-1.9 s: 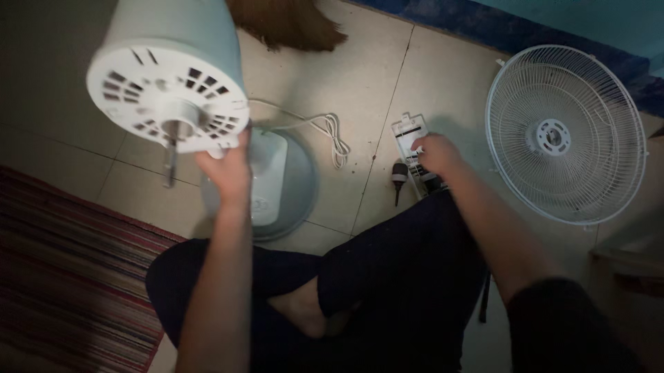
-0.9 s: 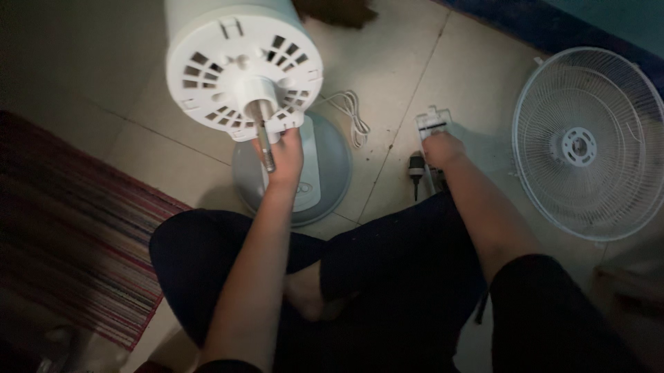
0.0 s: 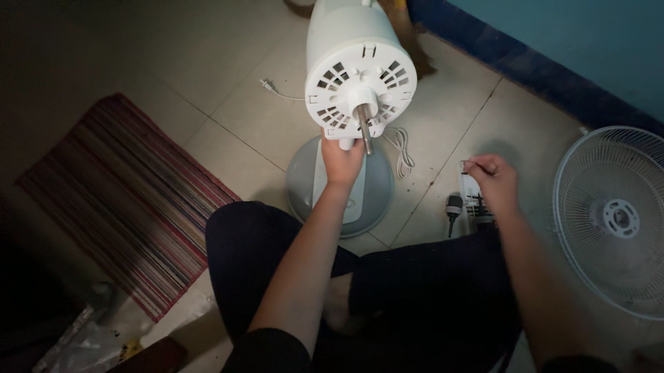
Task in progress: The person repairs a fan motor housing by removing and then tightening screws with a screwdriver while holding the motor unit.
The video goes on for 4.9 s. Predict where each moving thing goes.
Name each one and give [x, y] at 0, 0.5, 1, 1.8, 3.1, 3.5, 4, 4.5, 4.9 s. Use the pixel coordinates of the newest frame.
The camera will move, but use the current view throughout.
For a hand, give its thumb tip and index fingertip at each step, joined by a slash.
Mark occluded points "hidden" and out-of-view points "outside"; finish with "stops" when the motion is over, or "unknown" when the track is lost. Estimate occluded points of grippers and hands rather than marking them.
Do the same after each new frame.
small black-handled brush: hidden hidden hidden hidden [460, 153] [441, 140] [465, 133] [481, 133] [427, 125]
small metal screw: [464, 164] [434, 129] [475, 143] hidden hidden hidden hidden hidden hidden
left hand: [363, 134]/[349, 119] [339, 152]/[331, 134] [389, 142]/[380, 87] [427, 275]/[442, 277] [251, 189]/[265, 179] stops
right hand: [471, 166]/[473, 162] [439, 129]/[441, 121] [478, 150]/[481, 142] [435, 298]/[445, 290] [468, 164]/[491, 162] [439, 147]/[450, 143] [473, 137]/[485, 129] [490, 138]/[502, 129] [434, 131]/[438, 124]

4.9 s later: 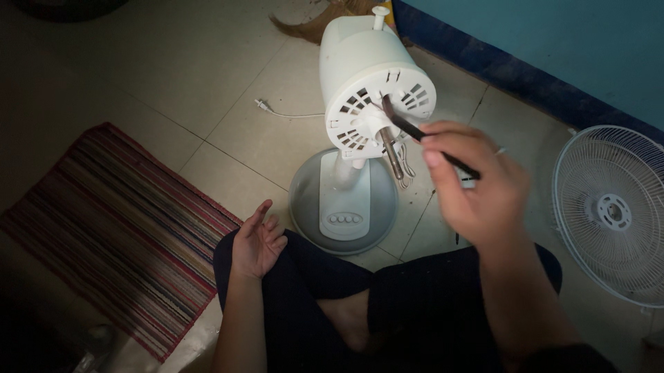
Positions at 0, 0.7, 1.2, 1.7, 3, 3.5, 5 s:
small black-handled brush: [431, 142] [458, 161] [370, 176] [456, 168] [484, 187] [473, 177] [501, 159]
left hand: [257, 212]/[270, 203] [273, 225]/[268, 208] [264, 219]/[268, 221] [260, 217]/[266, 219] [257, 227]/[268, 224] [258, 227]/[261, 221] [254, 228]/[259, 225]
right hand: [438, 147]/[441, 140] [475, 168]/[467, 161] [376, 195]/[372, 182] [447, 182]/[438, 179] [483, 198]/[494, 186] [469, 176]/[481, 168] [509, 155]/[494, 151]

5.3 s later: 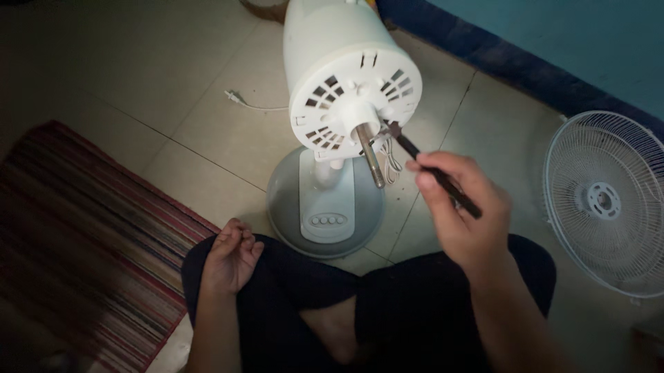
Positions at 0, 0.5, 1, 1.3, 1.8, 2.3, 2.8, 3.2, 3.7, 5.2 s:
white desk fan body with motor housing and grey base: [344, 143] [344, 143] [344, 143] [344, 143] [344, 143] [344, 143] [347, 136] [349, 138] [392, 171] [392, 221]
small black-handled brush: [432, 169] [432, 140] [435, 165] [368, 224] hidden hidden hidden hidden hidden hidden
small metal screw: hidden hidden hidden hidden hidden [381, 187] [376, 123] [388, 105] [489, 108] [455, 120]
left hand: [233, 230]/[238, 226] [235, 223]/[243, 221] [255, 209]/[259, 208] [316, 213]/[320, 205] [351, 210]/[350, 203] [376, 196]/[382, 189] [359, 80]/[349, 6] [363, 41]/[357, 9] outside [450, 5]/[441, 40]
right hand: [428, 178]/[428, 162] [439, 149]/[442, 134] [423, 161]/[416, 160] [364, 226]/[371, 223] [359, 214]/[354, 197] [387, 188]/[383, 177] [386, 129]/[383, 119] [400, 106]/[393, 97] [505, 122]/[484, 100] [462, 130]/[474, 112]

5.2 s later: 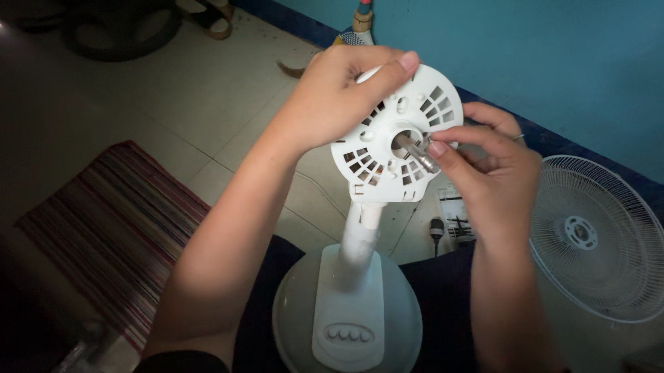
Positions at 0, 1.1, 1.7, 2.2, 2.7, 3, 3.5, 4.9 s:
left hand: [412, 60]/[413, 82] [407, 63]/[410, 87] [402, 63]/[405, 89] [404, 61]/[408, 87] [400, 58]/[392, 94] [401, 58]/[399, 90] [401, 58]/[397, 91] [403, 59]/[389, 96]
right hand: [432, 146]/[440, 133] [421, 137]/[434, 117] [437, 143]/[423, 134] [448, 157]/[425, 143] [438, 145]/[437, 134] [439, 147]/[427, 137] [435, 159]/[420, 136] [441, 141]/[441, 91]

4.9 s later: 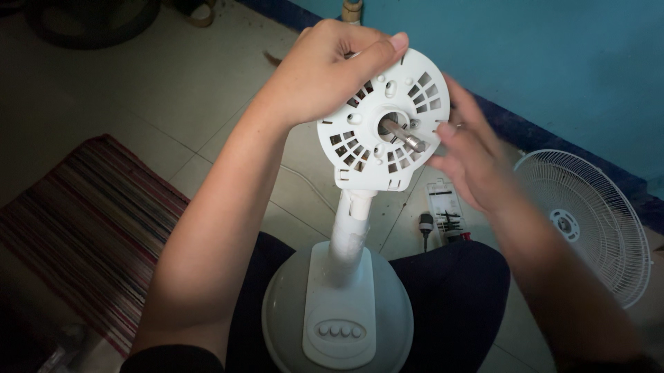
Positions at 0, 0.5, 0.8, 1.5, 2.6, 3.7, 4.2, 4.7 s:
white desk fan body with motor housing and grey base: [363, 186] [365, 187] [366, 188] [365, 186] [364, 184] [378, 185] [390, 184] [393, 184]
left hand: [403, 41]/[386, 81] [407, 44]/[401, 74] [406, 44]/[396, 77] [407, 41]/[400, 74] [405, 39]/[397, 67] [431, 45]/[424, 73] [429, 45]/[420, 59] [419, 45]/[413, 76]
right hand: [439, 129]/[438, 78] [422, 130]/[428, 64] [451, 125]/[438, 115] [439, 157]/[422, 131] [439, 159]/[425, 129] [451, 132]/[430, 112] [450, 135]/[496, 77] [421, 184]/[366, 147]

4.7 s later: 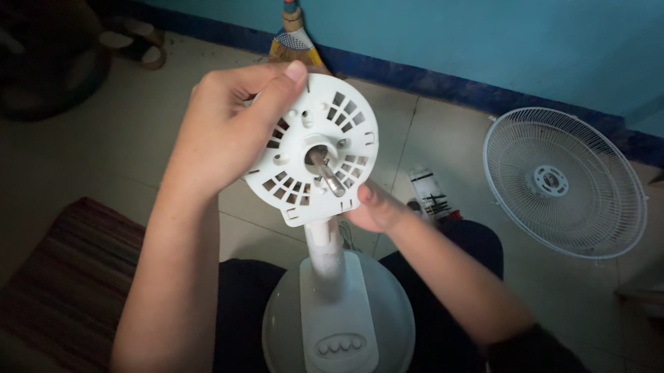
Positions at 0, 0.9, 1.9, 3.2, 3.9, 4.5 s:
white desk fan body with motor housing and grey base: [320, 207] [321, 207] [359, 228] [359, 232] [356, 238] [356, 244]
left hand: [298, 72]/[313, 97] [311, 73]/[318, 80] [356, 94]/[354, 92] [363, 96]/[359, 95] [363, 98]/[363, 102] [367, 104]/[369, 109]
right hand: [363, 193]/[311, 164] [360, 193]/[354, 149] [461, 184]/[454, 152] [376, 164]/[390, 125] [410, 170]/[395, 122] [388, 177]/[337, 158]

